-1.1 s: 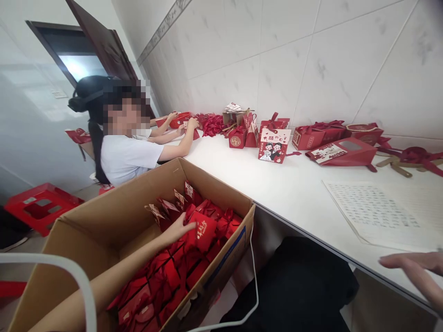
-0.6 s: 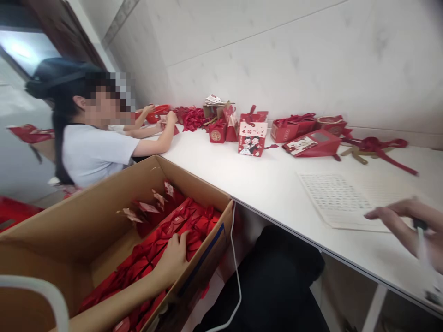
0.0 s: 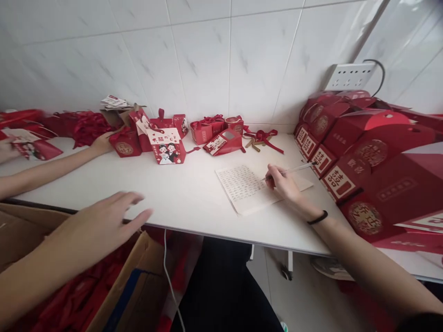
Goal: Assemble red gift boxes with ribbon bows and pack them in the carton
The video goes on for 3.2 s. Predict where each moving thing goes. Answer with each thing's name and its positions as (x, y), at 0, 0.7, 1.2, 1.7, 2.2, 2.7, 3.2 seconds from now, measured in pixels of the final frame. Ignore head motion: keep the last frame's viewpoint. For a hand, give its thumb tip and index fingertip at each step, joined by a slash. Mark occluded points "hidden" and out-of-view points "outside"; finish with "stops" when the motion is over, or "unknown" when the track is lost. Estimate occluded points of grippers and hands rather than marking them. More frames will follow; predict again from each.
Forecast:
clear ballpoint pen: (293, 170) (288, 176) (286, 178) (286, 178) (305, 166) (295, 168) (293, 169)
left hand: (143, 214)/(140, 206) (258, 182)/(253, 175) (260, 183)/(254, 176) (261, 183)/(254, 175) (232, 158)/(232, 155) (201, 140)/(202, 129) (201, 136)/(196, 120)
right hand: (268, 163)/(268, 178) (259, 179)/(271, 187) (261, 183)/(272, 189) (263, 182)/(274, 187) (278, 162)/(287, 173) (275, 166)/(280, 176) (272, 166)/(278, 175)

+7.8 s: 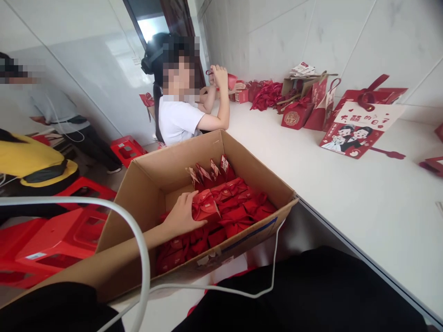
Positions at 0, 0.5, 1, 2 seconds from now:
small red gift box with ribbon bow: (204, 206) (211, 232) hidden hidden
left hand: (206, 221)/(198, 192) (212, 248)/(209, 220) (254, 165)/(248, 159) outside

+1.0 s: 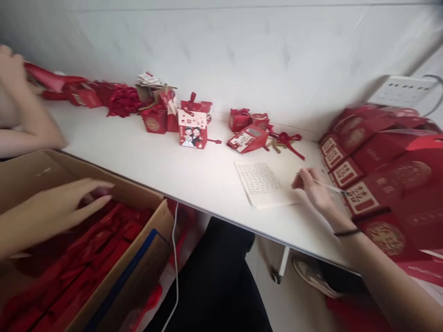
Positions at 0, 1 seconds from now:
clear ballpoint pen: (325, 184) (313, 185)
left hand: (106, 196)/(106, 189) (280, 186)/(272, 171)
right hand: (297, 168)/(299, 178) (286, 182)/(298, 190)

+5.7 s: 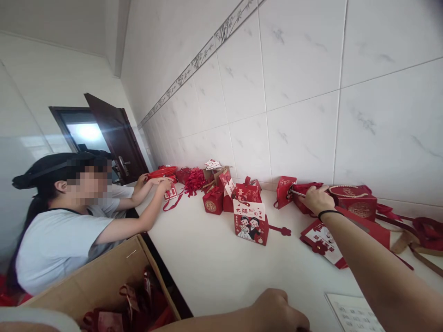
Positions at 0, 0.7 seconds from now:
clear ballpoint pen: (299, 194) (289, 246)
small red gift box with ribbon bow: (305, 198) (287, 256)
left hand: outside (265, 270)/(273, 282)
right hand: (299, 195)/(313, 189) (285, 260)/(302, 234)

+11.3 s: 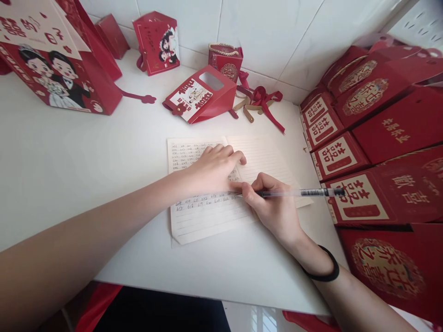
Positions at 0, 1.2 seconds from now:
clear ballpoint pen: (289, 193) (334, 174)
right hand: (246, 185)/(259, 200) (295, 157)/(301, 177)

